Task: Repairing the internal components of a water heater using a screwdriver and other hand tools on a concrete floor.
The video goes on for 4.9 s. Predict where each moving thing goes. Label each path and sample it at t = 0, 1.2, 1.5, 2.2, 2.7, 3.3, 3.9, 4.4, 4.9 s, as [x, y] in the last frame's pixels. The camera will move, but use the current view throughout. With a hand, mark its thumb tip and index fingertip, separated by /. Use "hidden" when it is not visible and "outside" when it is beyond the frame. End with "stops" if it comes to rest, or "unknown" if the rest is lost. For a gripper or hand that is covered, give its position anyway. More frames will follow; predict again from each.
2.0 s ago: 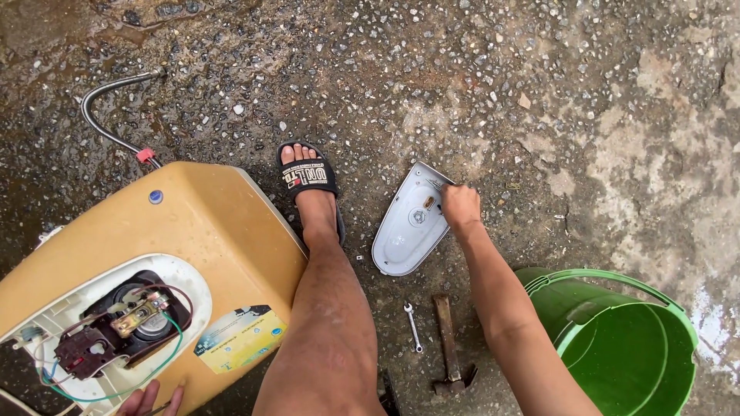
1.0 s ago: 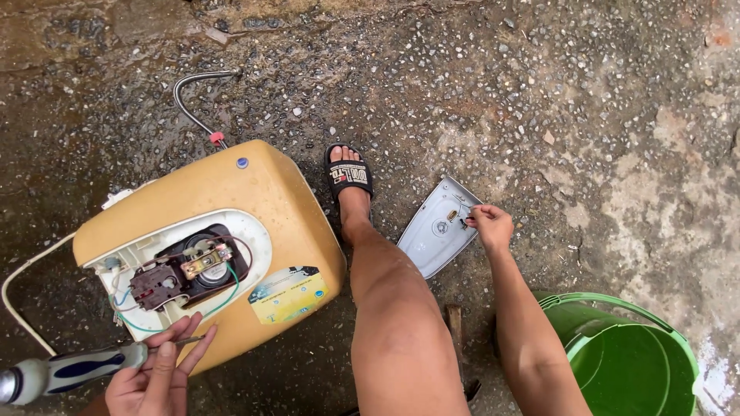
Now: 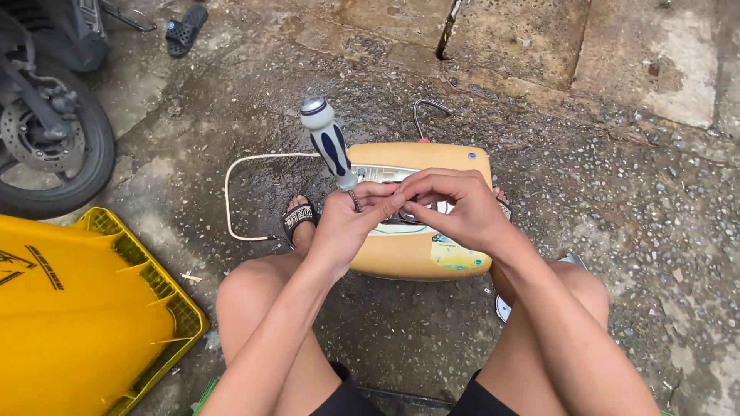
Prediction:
grey and blue screwdriver: [334, 156] [275, 139] [280, 135] [278, 136] [442, 175] [466, 165] [486, 154] stops
small metal screw: hidden [347, 153] [352, 152] [352, 151] hidden hidden [409, 157] [405, 163] [408, 174]
left hand: [407, 197]/[402, 187] [345, 157]/[345, 153] [347, 157]/[346, 153] [348, 157]/[346, 153] [423, 198]/[418, 195] [406, 163]/[419, 138] [402, 162]/[406, 155] [402, 165]/[407, 154] [402, 177]/[408, 166]
right hand: [405, 208]/[398, 199] [415, 206]/[406, 205] [415, 214]/[405, 210] [418, 207]/[405, 200] [430, 176]/[436, 128] [490, 151]/[480, 160] [519, 136]/[510, 146] [512, 137]/[506, 143] [502, 138]/[503, 140]

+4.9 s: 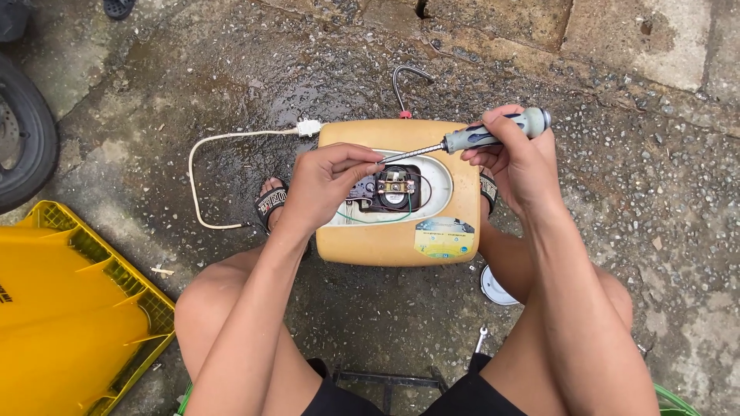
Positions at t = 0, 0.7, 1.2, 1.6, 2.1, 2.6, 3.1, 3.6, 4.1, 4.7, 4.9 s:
grey and blue screwdriver: [467, 139] [405, 146] [396, 155] [394, 158] [386, 166] hidden hidden hidden hidden hidden hidden
left hand: [374, 167]/[380, 154] [378, 187]/[385, 185] [377, 187]/[375, 189] [378, 187]/[377, 187] [375, 190]/[374, 192] [378, 195]/[380, 184] [380, 194]/[380, 182] [379, 194]/[381, 186] [380, 194]/[380, 181] [380, 193]/[378, 187] [380, 193]/[379, 187]
right hand: [487, 118]/[487, 120] [391, 152]/[403, 136] [377, 167]/[393, 150] [376, 171]/[391, 153] [400, 177]/[381, 153] [401, 184]/[389, 162] [385, 165]/[407, 158] [380, 180]/[398, 158] [383, 169]/[404, 151] [372, 165]/[394, 157] [379, 163]/[393, 164]

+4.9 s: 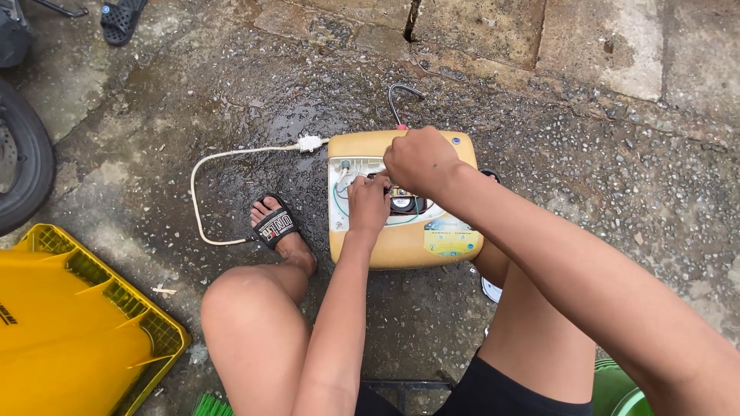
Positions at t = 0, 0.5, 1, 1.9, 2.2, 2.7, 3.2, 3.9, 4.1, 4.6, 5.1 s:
right hand: [391, 162]/[402, 165] [394, 167]/[391, 163] [396, 164]/[402, 158] [392, 173]/[409, 162] [391, 168]/[410, 156] [390, 166]/[403, 156] [389, 178]/[404, 162] [399, 168]/[403, 159] [406, 180]/[407, 166] [387, 178]/[393, 171] [400, 182]/[396, 178]

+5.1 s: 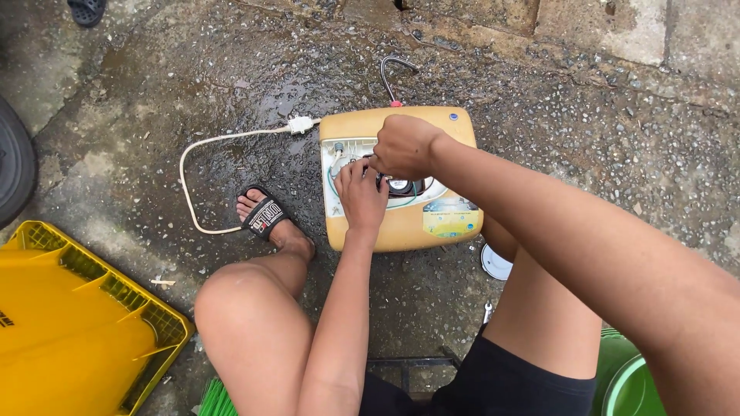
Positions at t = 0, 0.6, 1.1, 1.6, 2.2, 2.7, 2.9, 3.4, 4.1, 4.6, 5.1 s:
grey and blue screwdriver: hidden hidden hidden hidden hidden hidden hidden [493, 153] [534, 120] [695, 132] [562, 315]
left hand: [381, 180]/[377, 168] [382, 180]/[376, 171] [382, 181]/[378, 169] [369, 178]/[365, 163] [319, 176]/[319, 166] [284, 167]/[285, 143] [289, 165]/[291, 140] [309, 154]/[311, 135] [327, 215]/[329, 205] [343, 203]/[346, 181] [346, 225]/[340, 204]
right hand: [396, 163]/[392, 159] [396, 155]/[402, 158] [387, 147]/[398, 139] [385, 157]/[388, 160] [388, 145]/[393, 143] [389, 165]/[392, 159] [388, 163]/[388, 158] [496, 150]/[472, 129] [533, 114]/[525, 92] [728, 121]/[701, 106] [567, 315]/[569, 305]

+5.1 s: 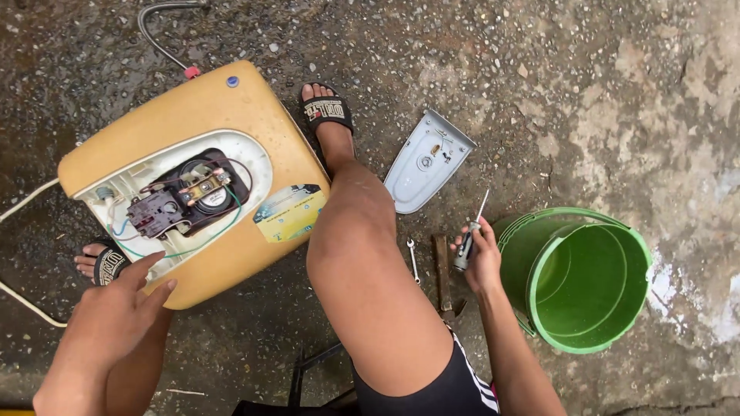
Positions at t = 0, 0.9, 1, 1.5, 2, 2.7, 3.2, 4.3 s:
grey and blue screwdriver: [472, 232] [460, 159] [458, 160] [471, 162] [411, 60] [56, 198] [71, 183] [69, 150]
small black plastic cable clamp: [446, 157] [443, 152] [441, 155] [446, 150] outside [118, 156] outside [26, 225]
left hand: [169, 285]/[159, 255] [178, 271]/[167, 234] [181, 268]/[170, 233] [170, 254]/[167, 217] [2, 251]/outside [54, 237]/[62, 222] [38, 228]/[44, 220] [66, 211]/[68, 196]
right hand: [475, 231]/[476, 218] [443, 165]/[450, 159] [444, 165]/[449, 162] [451, 155]/[454, 162] [367, 4]/outside [60, 238]/[56, 235] [54, 225]/[57, 217] [74, 187]/[63, 167]

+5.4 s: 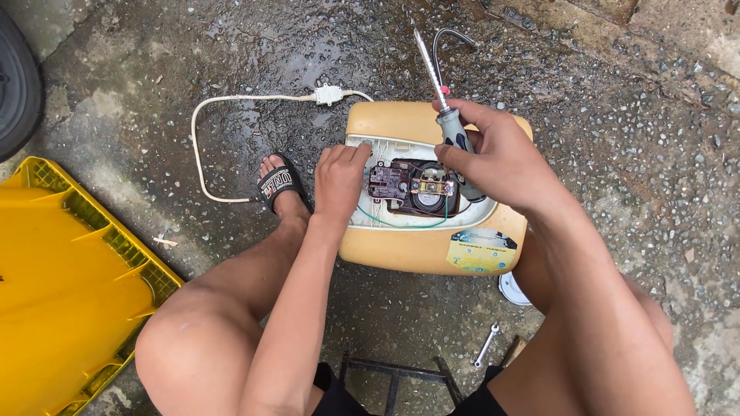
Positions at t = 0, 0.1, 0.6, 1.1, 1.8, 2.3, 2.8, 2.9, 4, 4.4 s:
grey and blue screwdriver: [450, 121] [452, 120] [445, 131] [448, 140] [452, 137] [380, 145] [389, 133] [401, 129] [375, 144] [364, 147]
small black plastic cable clamp: hidden hidden hidden hidden [364, 152] [365, 151] [370, 142] [376, 140] [363, 151] hidden
left hand: [359, 153]/[366, 151] [359, 155]/[365, 153] [371, 169]/[371, 156] [369, 157]/[371, 153] [359, 158]/[356, 147] [366, 163]/[359, 150] [358, 164]/[350, 154] [359, 164]/[352, 155] [356, 163]/[361, 166] [356, 162]/[346, 159]
right hand: [440, 156]/[435, 114] [442, 157]/[435, 115] [440, 157]/[444, 130] [451, 155]/[449, 132] [452, 155]/[452, 131] [379, 158]/[379, 149] [378, 149]/[378, 138] [386, 145]/[385, 135] [380, 158]/[376, 150] [379, 158]/[377, 153]

